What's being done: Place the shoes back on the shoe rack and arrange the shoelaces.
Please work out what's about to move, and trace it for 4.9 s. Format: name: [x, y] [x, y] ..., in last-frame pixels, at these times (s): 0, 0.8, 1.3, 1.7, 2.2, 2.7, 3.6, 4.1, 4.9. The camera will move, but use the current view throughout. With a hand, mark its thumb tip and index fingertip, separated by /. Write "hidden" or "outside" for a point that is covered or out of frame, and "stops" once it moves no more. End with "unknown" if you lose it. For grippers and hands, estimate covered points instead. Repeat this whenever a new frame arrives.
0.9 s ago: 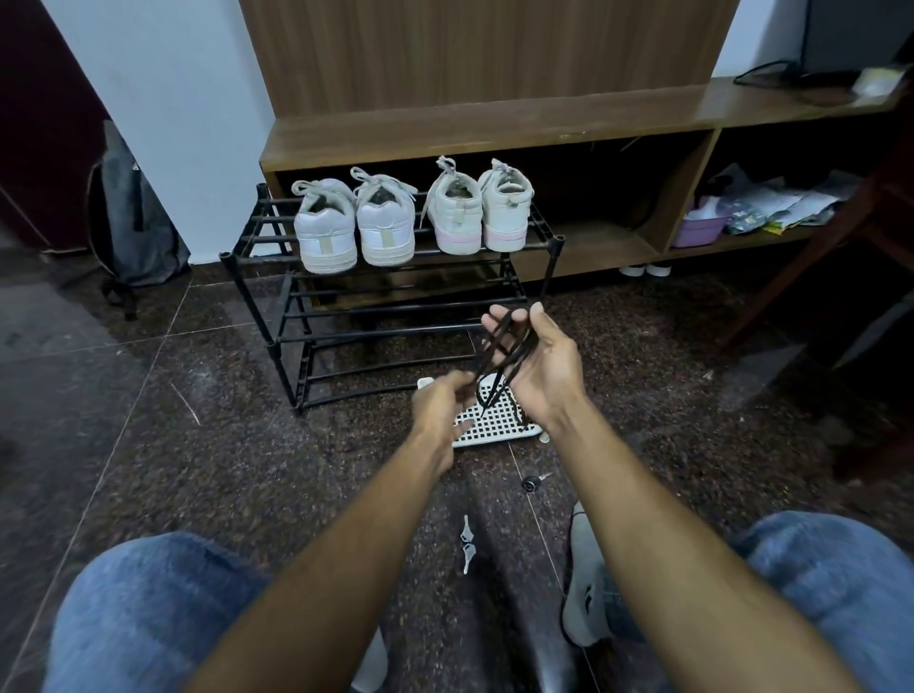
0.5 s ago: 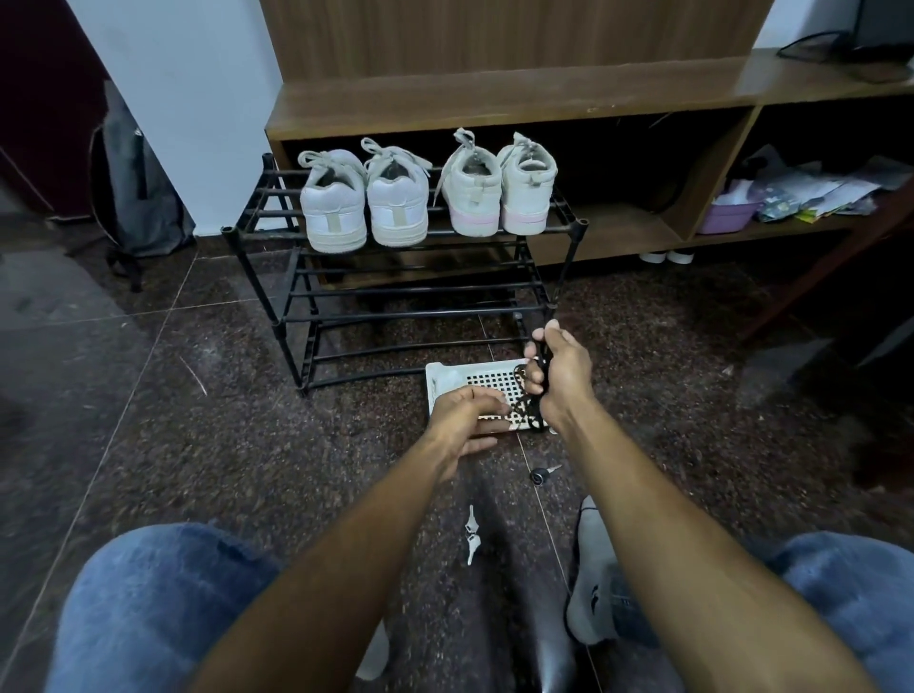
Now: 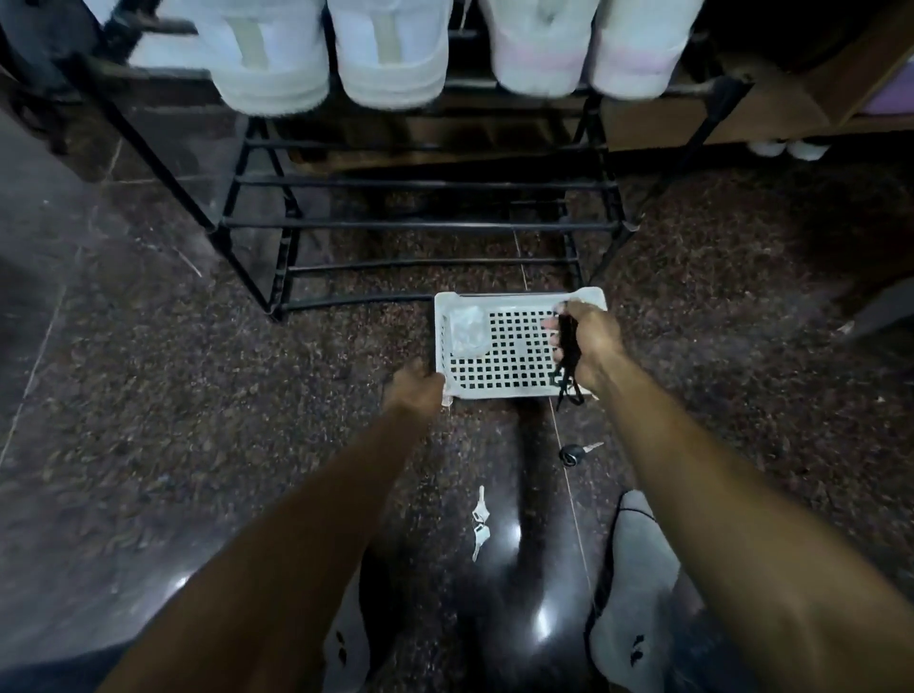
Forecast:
black shoelace: [568, 357] [539, 326] stops
pair of silver keys: [480, 523] [480, 523] [479, 518] [482, 514] [478, 463] [487, 385] [494, 383] stops
black-headed key with ring: [576, 453] [576, 453] [569, 461] [539, 463] [520, 483] [523, 410] [515, 364] stops
left hand: [444, 378]/[434, 374] [453, 375]/[448, 366] [491, 506]/[471, 489] [475, 514]/[476, 507] [480, 459]/[479, 455] [484, 395]/[492, 373] [489, 373]/[476, 368] [486, 367]/[474, 360] [498, 373]/[477, 370]
right hand: [570, 311]/[559, 313] [540, 342]/[553, 326] [569, 475]/[570, 440] [547, 473]/[555, 453] [522, 497]/[517, 461] [528, 407]/[521, 400] [517, 374]/[516, 359] [515, 368]/[523, 347] [513, 371]/[517, 355]

